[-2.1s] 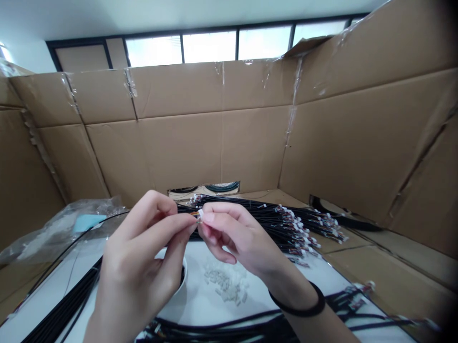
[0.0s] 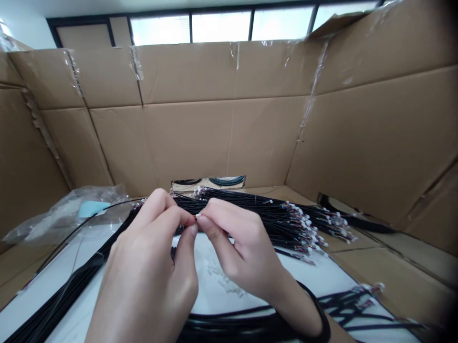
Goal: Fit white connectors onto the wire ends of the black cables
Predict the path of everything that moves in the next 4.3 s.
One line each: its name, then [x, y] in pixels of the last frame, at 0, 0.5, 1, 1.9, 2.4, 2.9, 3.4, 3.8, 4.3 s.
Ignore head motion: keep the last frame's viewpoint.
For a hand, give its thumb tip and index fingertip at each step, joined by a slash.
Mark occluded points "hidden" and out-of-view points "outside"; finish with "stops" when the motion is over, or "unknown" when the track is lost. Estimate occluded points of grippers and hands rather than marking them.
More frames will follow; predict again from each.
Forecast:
black cable with colored wire ends: [179, 232] [179, 230] [177, 233] [190, 198] [181, 220] [175, 225] [182, 217] [204, 196] [206, 199]
small white connector: [198, 217] [202, 216] [201, 215] [211, 207] [207, 208] [204, 209] [214, 203] [215, 207] [214, 210]
left hand: [188, 223]/[191, 236] [190, 217]/[198, 236] [191, 216]/[196, 235] [196, 211]/[209, 219] [191, 213]/[202, 223] [189, 211]/[202, 222] [193, 208]/[208, 208] [190, 206]/[209, 209] [194, 205]/[214, 209]
right hand: [201, 215]/[205, 243] [205, 217]/[217, 244] [202, 216]/[211, 241] [209, 206]/[217, 234] [205, 207]/[214, 236] [205, 211]/[221, 243] [211, 202]/[217, 232] [213, 205]/[221, 235] [213, 207]/[223, 238]

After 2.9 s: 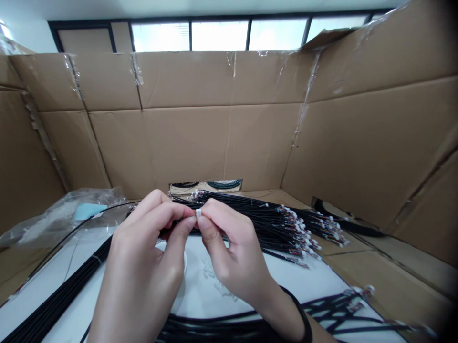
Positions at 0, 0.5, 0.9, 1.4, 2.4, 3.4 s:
black cable with colored wire ends: [170, 229] [177, 221] [198, 201] [200, 204] [198, 204] [198, 214]
small white connector: [198, 213] [207, 207] [208, 212] [208, 214] [212, 212] [216, 224]
left hand: [184, 215]/[196, 226] [188, 212]/[202, 212] [184, 210]/[202, 213] [189, 209]/[207, 213] [187, 209]/[204, 214] [192, 217]/[209, 225]
right hand: [199, 215]/[214, 246] [205, 207]/[210, 235] [207, 210]/[214, 239] [206, 211]/[216, 241] [212, 219]/[204, 208] [217, 228]/[194, 222]

